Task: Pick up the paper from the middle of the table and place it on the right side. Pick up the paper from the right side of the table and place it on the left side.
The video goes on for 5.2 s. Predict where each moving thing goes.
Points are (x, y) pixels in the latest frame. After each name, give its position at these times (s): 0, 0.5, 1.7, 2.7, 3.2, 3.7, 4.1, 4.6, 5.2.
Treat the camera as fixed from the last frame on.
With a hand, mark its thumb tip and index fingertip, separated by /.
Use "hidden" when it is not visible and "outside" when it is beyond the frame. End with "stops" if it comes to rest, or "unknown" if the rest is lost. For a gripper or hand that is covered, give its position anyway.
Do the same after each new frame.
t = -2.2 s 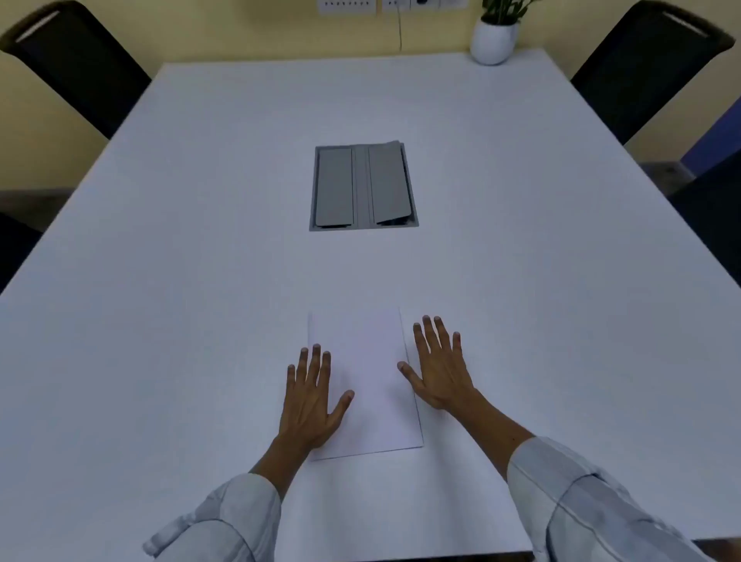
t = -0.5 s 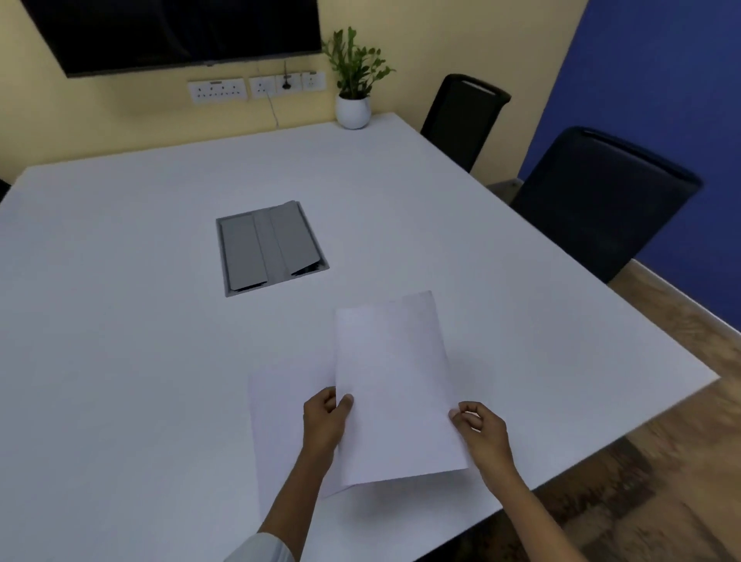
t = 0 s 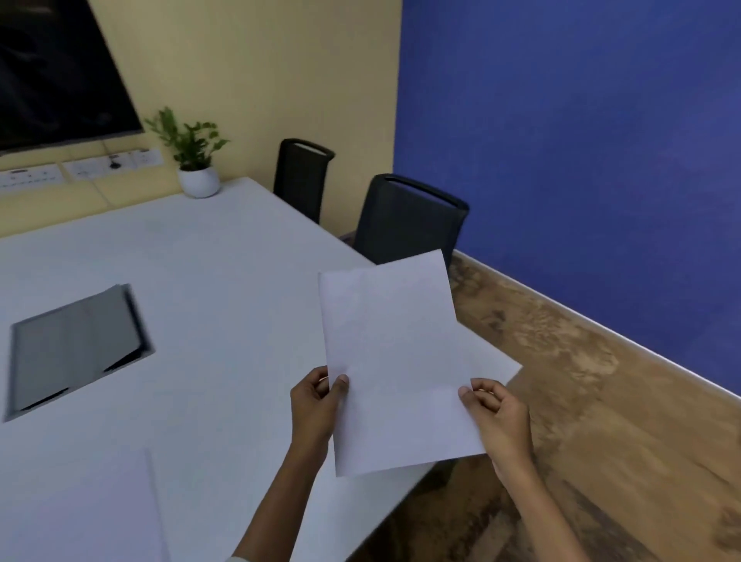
white paper sheet: (397, 364) (529, 268) (466, 151) (285, 147) (251, 195) (248, 224) (249, 226) (241, 225) (241, 225)
left hand: (345, 380)/(347, 375) (484, 273)/(486, 273) (454, 157)/(450, 151) (305, 157)/(295, 154) (270, 193)/(257, 195) (272, 222)/(251, 227) (272, 221)/(253, 226) (273, 193)/(257, 200) (384, 151)/(385, 149)
right hand: (459, 392)/(465, 390) (581, 292)/(582, 292) (487, 151)/(482, 143) (297, 133)/(292, 130) (256, 180)/(250, 179) (254, 208)/(247, 210) (258, 211)/(242, 212) (255, 197)/(237, 197) (357, 178)/(340, 174)

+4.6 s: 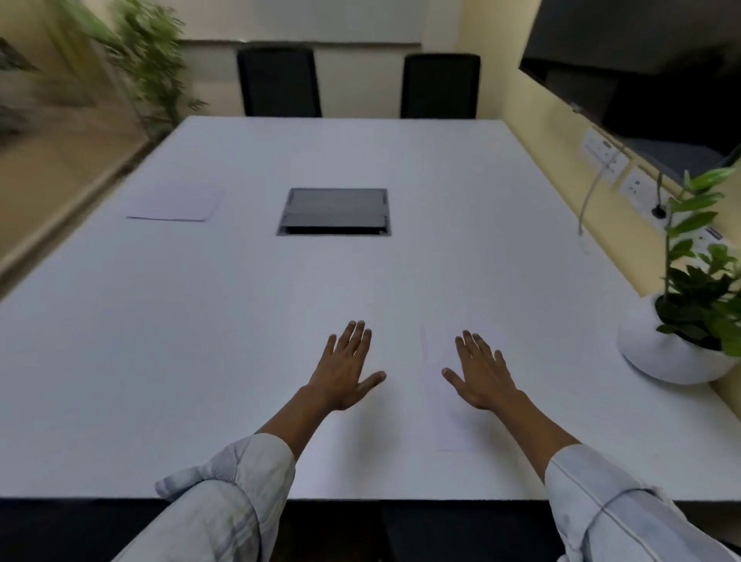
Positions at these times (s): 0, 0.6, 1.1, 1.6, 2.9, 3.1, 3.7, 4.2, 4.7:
white paper sheet: (174, 203) (174, 203) (174, 203) (174, 203) (174, 203) (174, 203) (175, 200) (153, 198) (8, 218)
left hand: (383, 369)/(366, 326) outside outside outside (104, 190)/(123, 183) (145, 188)/(161, 183) (166, 195)/(180, 191) (158, 191)/(176, 186) (35, 189)/(39, 182)
right hand: (447, 365)/(462, 336) (2, 388)/(26, 319) outside outside (122, 206)/(145, 203) (147, 205)/(164, 215) (156, 208)/(161, 216) (133, 204)/(134, 206) outside

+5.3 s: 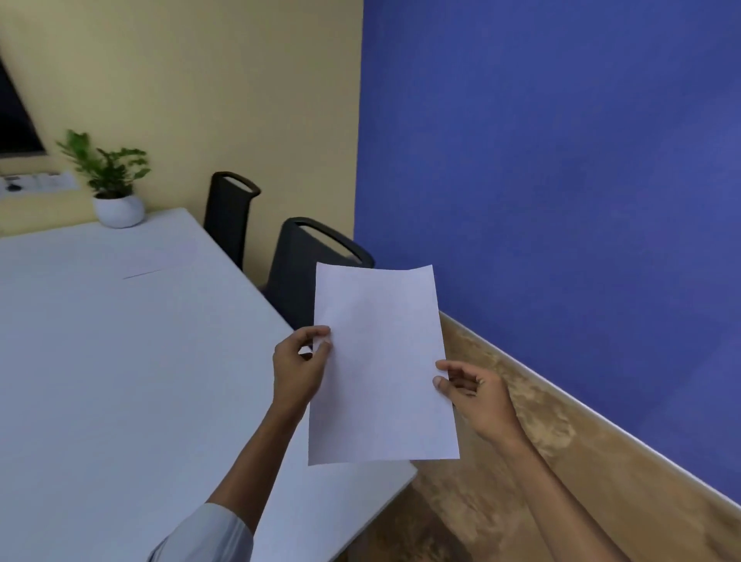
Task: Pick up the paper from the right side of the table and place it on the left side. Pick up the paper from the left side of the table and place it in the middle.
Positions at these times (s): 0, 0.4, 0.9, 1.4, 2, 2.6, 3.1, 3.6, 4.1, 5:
white paper sheet: (380, 363) (439, 281) (394, 227) (279, 227) (196, 327) (218, 372) (218, 371) (199, 373) stops
left hand: (325, 339)/(329, 332) (403, 266)/(399, 259) (372, 221)/(365, 215) (282, 235)/(261, 223) (221, 326)/(192, 331) (248, 363)/(226, 378) (264, 354)/(222, 375) (258, 326)/(219, 357) (324, 384)/(294, 419) outside
right hand: (436, 382)/(436, 366) (478, 291)/(477, 281) (423, 220)/(419, 213) (308, 207)/(298, 200) (225, 289)/(204, 293) (236, 329)/(216, 336) (242, 327)/(215, 334) (229, 324)/(192, 331) (270, 419)/(215, 434) outside

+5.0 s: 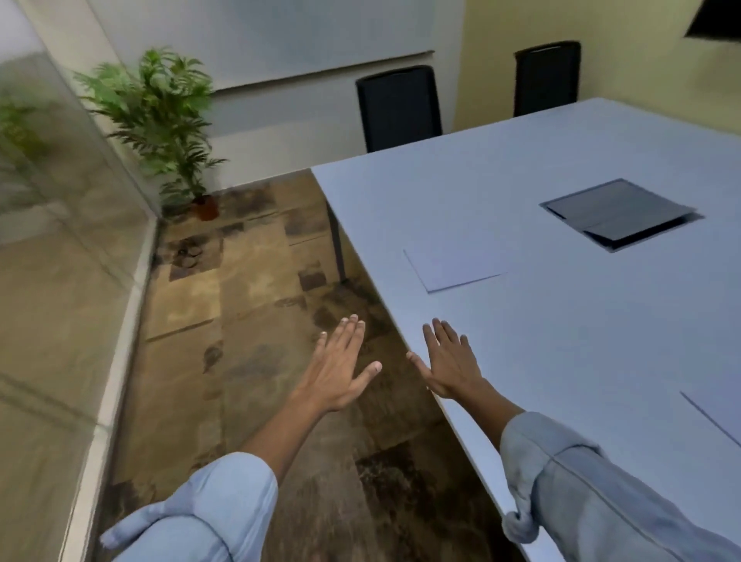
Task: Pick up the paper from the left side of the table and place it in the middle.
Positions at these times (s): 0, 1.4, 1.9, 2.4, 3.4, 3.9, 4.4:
white paper sheet: (452, 262) (459, 253) (431, 202) (367, 136) (344, 60) (393, 45) (458, 32)
left hand: (379, 360)/(360, 319) (434, 240)/(441, 234) (414, 181)/(422, 175) (349, 125)/(352, 122) (332, 49)/(335, 47) (384, 34)/(387, 31) (453, 19)/(461, 15)
right hand: (410, 352)/(426, 324) (454, 264)/(461, 270) (419, 207)/(439, 204) (355, 138)/(370, 129) (341, 55)/(344, 53) (390, 39)/(393, 39) (447, 31)/(451, 29)

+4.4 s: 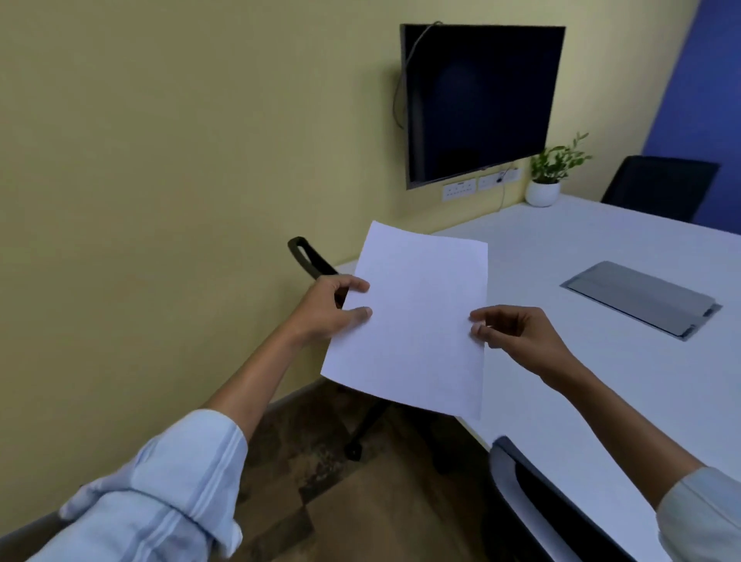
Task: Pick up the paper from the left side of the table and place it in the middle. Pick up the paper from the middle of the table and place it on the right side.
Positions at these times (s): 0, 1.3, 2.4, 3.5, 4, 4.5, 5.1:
white paper sheet: (415, 319) (404, 280) (397, 286) hidden hidden hidden hidden
left hand: (370, 310)/(368, 288) (383, 284)/(396, 268) (378, 291)/(393, 275) (486, 343)/(527, 321) outside unknown
right hand: (476, 330)/(471, 319) (409, 293)/(421, 288) (391, 298)/(417, 296) (516, 361)/(578, 361) outside unknown

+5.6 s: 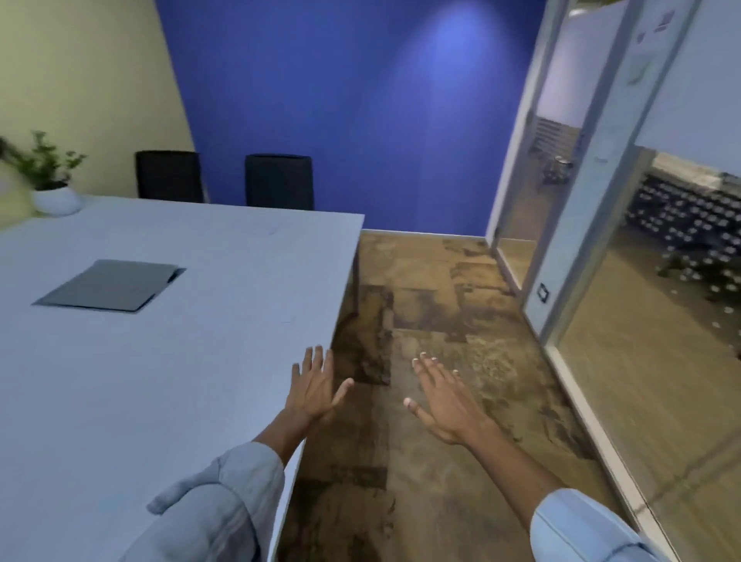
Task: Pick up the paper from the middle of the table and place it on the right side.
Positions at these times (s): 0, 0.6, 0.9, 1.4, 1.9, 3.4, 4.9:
white paper sheet: (265, 307) (265, 307) (265, 307) (267, 315) (265, 318) outside outside
left hand: (350, 376)/(326, 350) (330, 334)/(306, 329) (308, 318)/(286, 319) (280, 299)/(266, 320) (273, 293)/(262, 319) outside outside
right hand: (405, 398)/(418, 358) (367, 312)/(371, 298) (337, 293)/(334, 280) (294, 287)/(290, 282) (289, 297)/(286, 293) outside outside

